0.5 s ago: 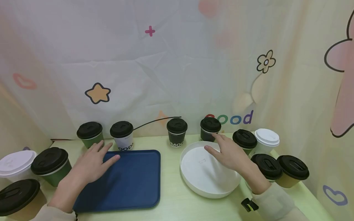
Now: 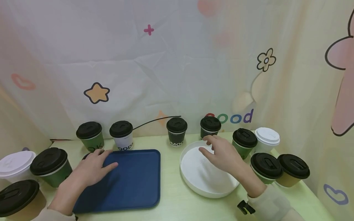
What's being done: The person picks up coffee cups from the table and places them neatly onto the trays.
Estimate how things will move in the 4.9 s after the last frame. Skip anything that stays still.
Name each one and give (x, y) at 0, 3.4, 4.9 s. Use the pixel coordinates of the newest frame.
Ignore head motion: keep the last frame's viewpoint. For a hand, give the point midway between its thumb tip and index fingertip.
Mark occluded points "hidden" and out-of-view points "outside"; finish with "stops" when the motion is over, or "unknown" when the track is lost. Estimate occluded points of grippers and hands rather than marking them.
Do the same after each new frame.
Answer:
blue rectangular tray: (121, 179) (126, 184) (127, 186)
left hand: (121, 154) (128, 178) (115, 176)
right hand: (200, 144) (172, 201) (172, 197)

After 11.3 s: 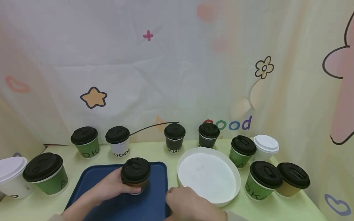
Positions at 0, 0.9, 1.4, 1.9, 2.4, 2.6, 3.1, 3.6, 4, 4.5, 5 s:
brown cup with black lid: (136, 176) (145, 168) (148, 165) stops
green cup with black lid: (47, 174) (47, 174) (47, 174) (47, 174) (47, 174) (47, 174) (47, 174) (48, 171) (48, 171) (50, 171) (66, 163)
left hand: (143, 172) (153, 166) (154, 164) (144, 173) (114, 159) (87, 150) (49, 155) (50, 157) (53, 156) (56, 156) (71, 149)

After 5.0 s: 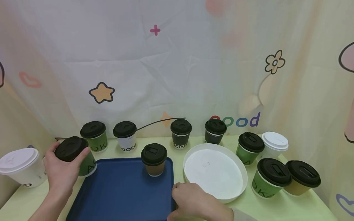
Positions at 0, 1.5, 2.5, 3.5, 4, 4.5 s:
green cup with black lid: (76, 156) (128, 157) stops
left hand: (81, 143) (133, 146) (129, 148) (72, 146) (45, 152) (31, 156)

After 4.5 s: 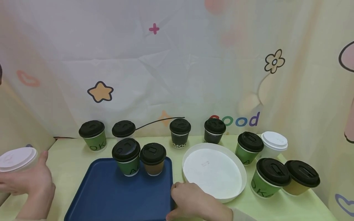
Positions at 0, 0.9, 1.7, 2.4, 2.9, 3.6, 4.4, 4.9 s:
white cup with white lid: (20, 165) (20, 165) (42, 158) (86, 152) (97, 159) stops
left hand: (29, 155) (28, 153) (48, 146) (88, 144) (100, 149) (102, 148) (85, 139) (83, 131)

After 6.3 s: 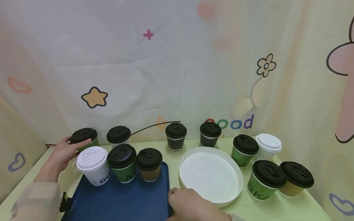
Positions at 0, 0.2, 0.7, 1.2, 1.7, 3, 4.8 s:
green cup with black lid: (86, 141) (83, 142) (76, 146) (68, 152) (61, 159) (54, 187) (82, 195)
left hand: (87, 136) (84, 136) (79, 139) (78, 144) (70, 148) (64, 171) unknown

